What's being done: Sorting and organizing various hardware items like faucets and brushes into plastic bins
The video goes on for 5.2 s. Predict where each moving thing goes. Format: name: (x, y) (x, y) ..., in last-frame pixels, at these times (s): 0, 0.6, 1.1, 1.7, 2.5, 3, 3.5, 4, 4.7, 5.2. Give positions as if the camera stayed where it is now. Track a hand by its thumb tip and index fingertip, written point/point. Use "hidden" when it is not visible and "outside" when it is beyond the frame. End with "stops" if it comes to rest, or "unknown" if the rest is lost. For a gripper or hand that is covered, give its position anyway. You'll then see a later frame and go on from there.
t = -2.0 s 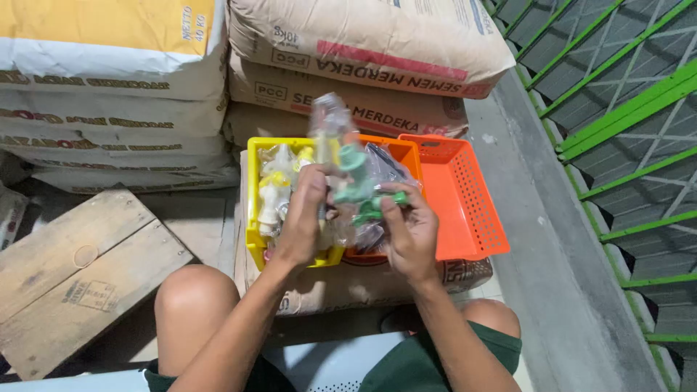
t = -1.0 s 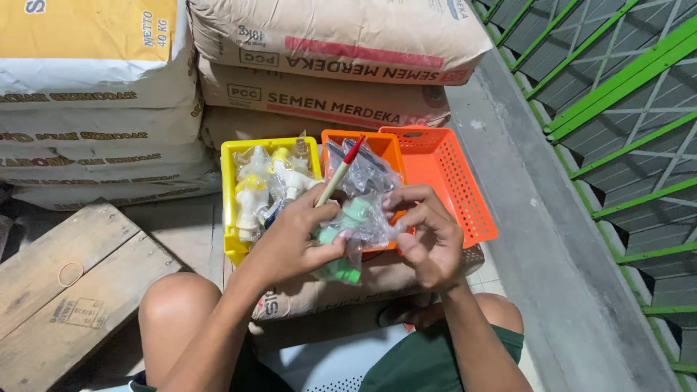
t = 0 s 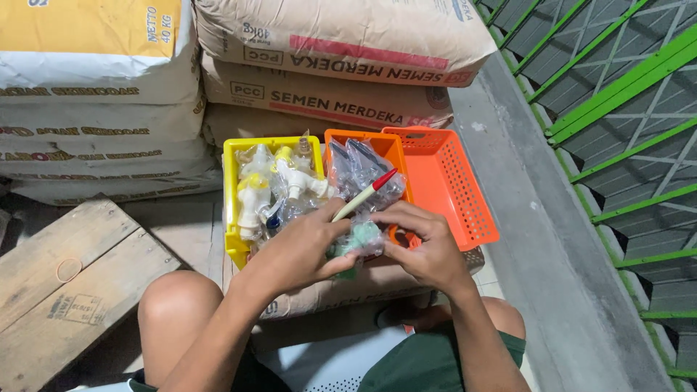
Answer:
mint green plastic faucet: (357, 240) (358, 201) (379, 185) (370, 188) (364, 207) (400, 181) (431, 217) (466, 217) (432, 206) (498, 196)
clear plastic bag: (359, 240) (366, 203) (363, 192) (355, 192) (356, 207) (360, 190) (380, 163) (455, 178) (412, 206) (483, 179)
red-tipped paintbrush: (354, 204) (310, 166) (310, 160) (291, 160) (300, 161) (319, 171) (331, 167) (322, 156) (281, 146) (275, 142)
left hand: (359, 252)/(346, 240) (318, 189)/(332, 216) (342, 194)/(348, 181) (310, 176)/(329, 181) (325, 189)/(330, 204) (313, 195)/(323, 210) (339, 186)/(351, 202) (329, 175)/(351, 152) (295, 173)/(294, 118) (290, 172)/(283, 116)
right hand: (375, 240)/(370, 215) (403, 203)/(395, 202) (431, 192)/(424, 189) (402, 211)/(393, 206) (411, 211)/(393, 198) (449, 187)/(432, 183) (448, 184)/(436, 172) (452, 181)/(447, 190) (406, 206)/(414, 184) (479, 183)/(482, 188)

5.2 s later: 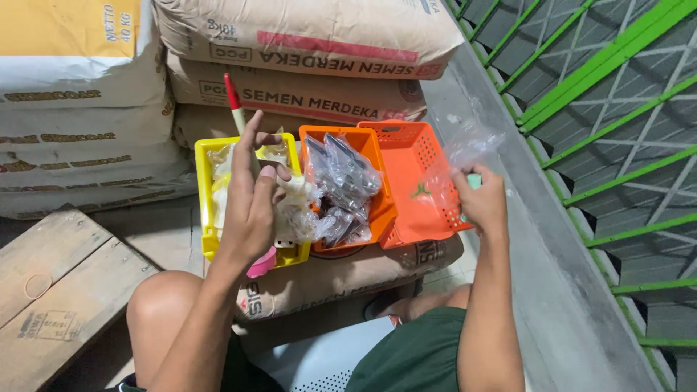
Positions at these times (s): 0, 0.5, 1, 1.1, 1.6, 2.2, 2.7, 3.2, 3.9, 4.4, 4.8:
mint green plastic faucet: (473, 185) (434, 194) (361, 166) (355, 165) (363, 159) (347, 181) (347, 194) (347, 192) (354, 172) (353, 183) (358, 176)
clear plastic bag: (455, 169) (415, 199) stops
red-tipped paintbrush: (246, 142) (276, 149) (286, 127) (286, 148) (278, 152) (286, 167) (275, 172) (261, 168) (272, 171) (290, 181) (291, 180)
left hand: (264, 171)/(253, 115) (281, 153)/(292, 135) (305, 137)/(298, 113) (301, 153)/(294, 137) (303, 160)/(297, 142) (310, 172)/(306, 158) (301, 182)/(297, 171) (283, 173)/(284, 162) (296, 178)/(293, 165) (313, 189)/(312, 177) (309, 187)/(313, 182)
right hand: (454, 174)/(457, 178) (444, 177)/(440, 159) (372, 166)/(376, 148) (365, 170)/(371, 152) (374, 167)/(380, 155) (363, 183)/(356, 179) (358, 191)/(349, 187) (370, 185)/(357, 181) (360, 195)/(365, 184) (367, 190)/(363, 189) (368, 190)/(368, 189)

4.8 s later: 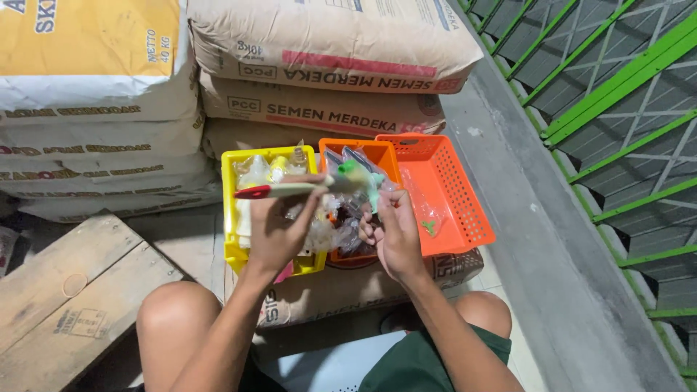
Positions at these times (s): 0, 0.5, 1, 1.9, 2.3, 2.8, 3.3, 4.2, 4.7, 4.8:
mint green plastic faucet: (370, 185) (378, 204) (376, 200) (379, 184) (386, 210) (379, 194) (381, 182) (376, 185) (379, 190) (370, 192)
red-tipped paintbrush: (305, 188) (303, 190) (304, 190) (274, 172) (308, 186) (295, 184) (315, 199) (320, 198) (313, 192) (327, 202)
left hand: (322, 195)/(326, 190) (326, 198)/(326, 183) (327, 199)/(326, 184) (292, 172)/(294, 162) (327, 195)/(328, 182) (318, 188)/(318, 175) (335, 198)/(341, 188) (339, 204)/(342, 189) (331, 196)/(334, 182) (337, 204)/(341, 189)
right hand: (380, 199)/(381, 197) (374, 217)/(382, 202) (372, 211)/(380, 196) (388, 194)/(389, 193) (366, 213)/(373, 197) (385, 203)/(393, 193) (395, 200)/(395, 192) (395, 204)/(392, 198) (389, 208)/(389, 200) (389, 209)/(386, 201)

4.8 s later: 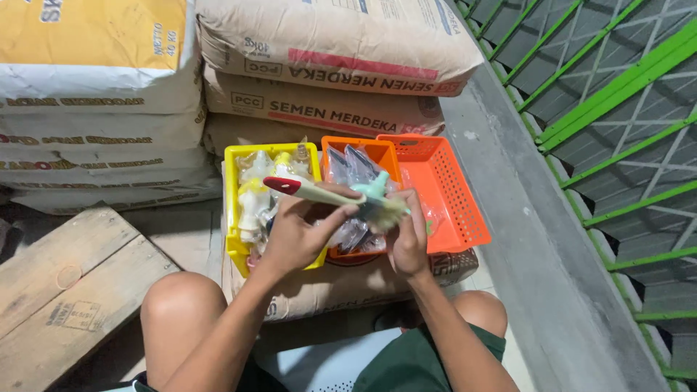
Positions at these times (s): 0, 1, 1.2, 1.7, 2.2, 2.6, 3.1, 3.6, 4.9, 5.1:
mint green plastic faucet: (376, 192) (385, 190) (393, 182) (384, 185) (381, 180) (388, 193) (383, 191) (388, 192) (365, 219) (385, 207)
red-tipped paintbrush: (335, 199) (286, 165) (304, 177) (312, 184) (332, 199) (314, 184) (290, 168) (337, 196) (321, 179) (311, 176)
left hand: (346, 201)/(349, 187) (302, 166)/(304, 155) (321, 180)/(322, 169) (330, 192)/(331, 178) (356, 206)/(358, 192) (335, 191)/(336, 177) (310, 172)/(310, 160) (353, 204)/(357, 189) (338, 184)/(337, 174) (330, 181)/(331, 169)
right hand: (394, 209)/(391, 201) (418, 192)/(398, 197) (408, 194)/(403, 188) (396, 205)/(393, 199) (389, 209)/(397, 202) (391, 209)/(398, 201) (409, 197)/(394, 202) (413, 190)/(398, 175) (370, 234)/(363, 191) (386, 219)/(391, 185)

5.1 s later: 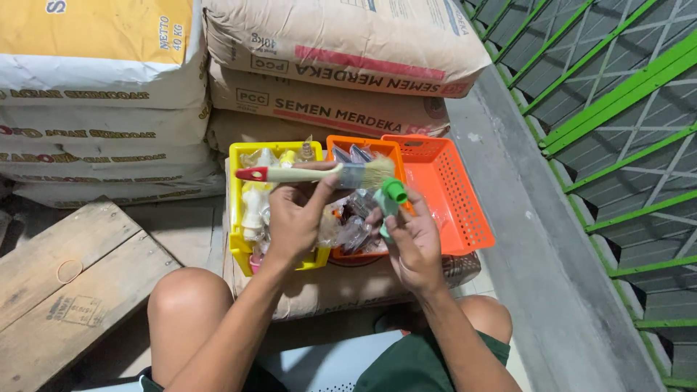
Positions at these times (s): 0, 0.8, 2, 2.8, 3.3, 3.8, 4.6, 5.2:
mint green plastic faucet: (389, 207) (391, 202) (407, 192) (407, 204) (403, 219) (394, 218) (397, 213) (395, 221)
red-tipped paintbrush: (316, 175) (327, 179) (339, 192) (327, 191) (322, 182) (325, 185) (327, 187) (319, 182)
left hand: (335, 180)/(336, 168) (344, 185)/(348, 172) (354, 199)/(360, 185) (344, 202)/(349, 184) (342, 188)/(344, 173) (342, 197)/(345, 182) (347, 197)/(349, 182) (344, 192)/(346, 178)
right hand: (390, 220)/(395, 186) (394, 208)/(384, 189) (414, 190)/(401, 186) (423, 202)/(418, 190) (423, 209)/(411, 201) (421, 205)/(410, 200) stops

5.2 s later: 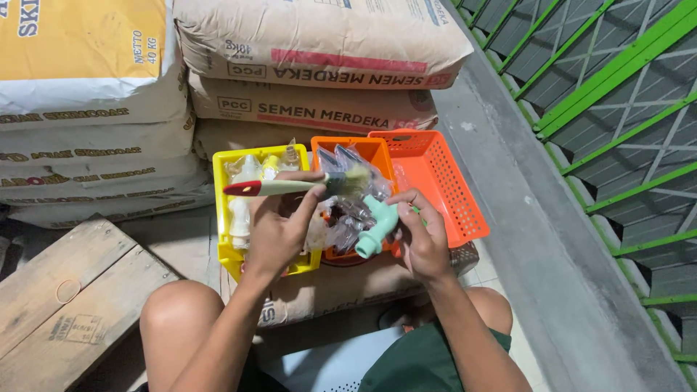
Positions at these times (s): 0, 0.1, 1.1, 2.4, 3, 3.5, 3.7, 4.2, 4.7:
mint green plastic faucet: (382, 220) (381, 211) (397, 194) (383, 185) (387, 192) (387, 210) (366, 205) (396, 186) (349, 180)
red-tipped paintbrush: (300, 187) (306, 194) (290, 188) (327, 206) (305, 192) (296, 186) (335, 208) (280, 181) (340, 201)
left hand: (325, 195)/(326, 181) (329, 199)/(332, 186) (314, 192)/(314, 177) (344, 211)/(349, 198) (323, 201)/(326, 186) (319, 194)/(320, 177) (352, 221)/(353, 204) (304, 183)/(304, 172) (345, 196)/(357, 191)
right hand: (403, 203)/(391, 198) (404, 198)/(392, 194) (417, 193)/(407, 193) (400, 194)/(389, 193) (387, 201)/(385, 197) (374, 215)/(384, 201) (362, 223)/(370, 199) (417, 193)/(409, 182) (341, 230)/(354, 206)

